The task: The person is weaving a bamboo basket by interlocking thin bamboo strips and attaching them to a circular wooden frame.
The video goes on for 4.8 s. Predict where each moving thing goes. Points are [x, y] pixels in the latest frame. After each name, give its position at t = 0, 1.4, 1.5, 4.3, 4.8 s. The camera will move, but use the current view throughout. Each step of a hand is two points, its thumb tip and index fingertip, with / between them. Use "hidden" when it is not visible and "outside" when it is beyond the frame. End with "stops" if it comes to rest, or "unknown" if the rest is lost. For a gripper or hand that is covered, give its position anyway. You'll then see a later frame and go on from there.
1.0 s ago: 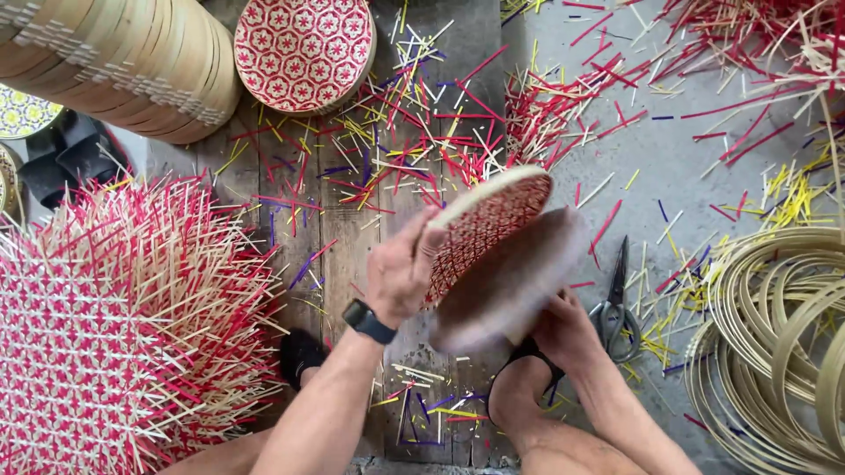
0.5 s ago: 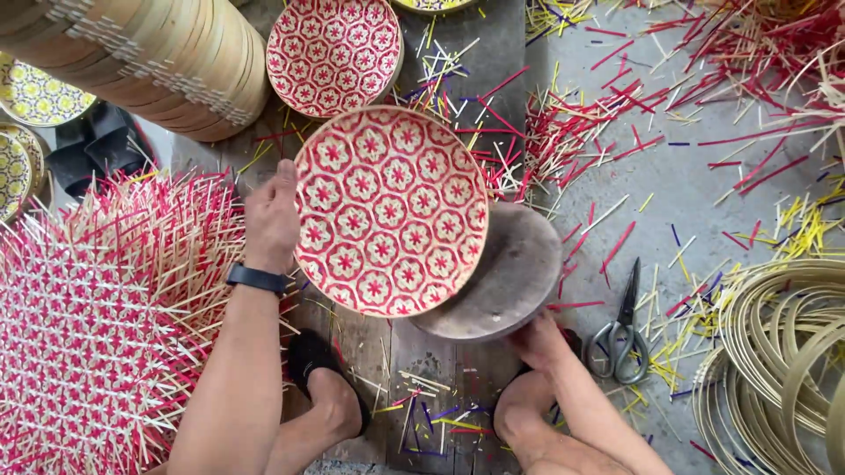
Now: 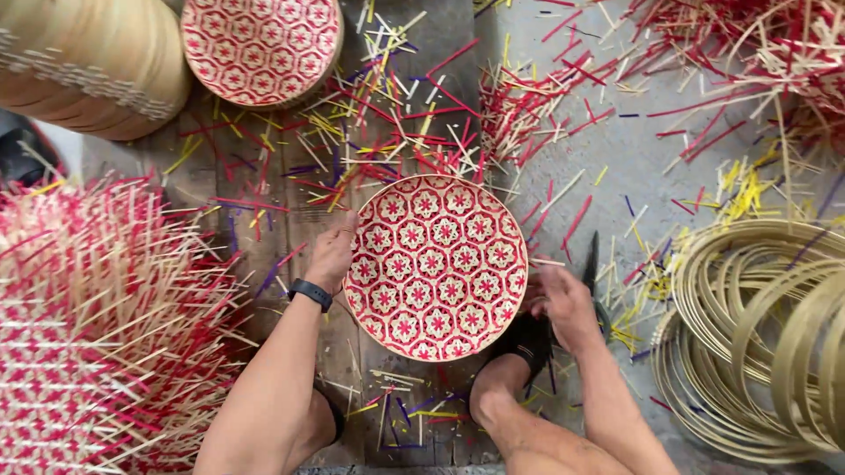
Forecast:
red and white patterned woven tray: [434, 268] [429, 227] [429, 231] [255, 12] [255, 12]
left hand: [350, 214]/[365, 221] [463, 311]/[455, 262] [453, 333]/[462, 298] [250, 167]/[236, 121] [154, 439]/[154, 408]
right hand: [548, 270]/[534, 264] [508, 271]/[507, 276] [501, 286]/[496, 284] unknown

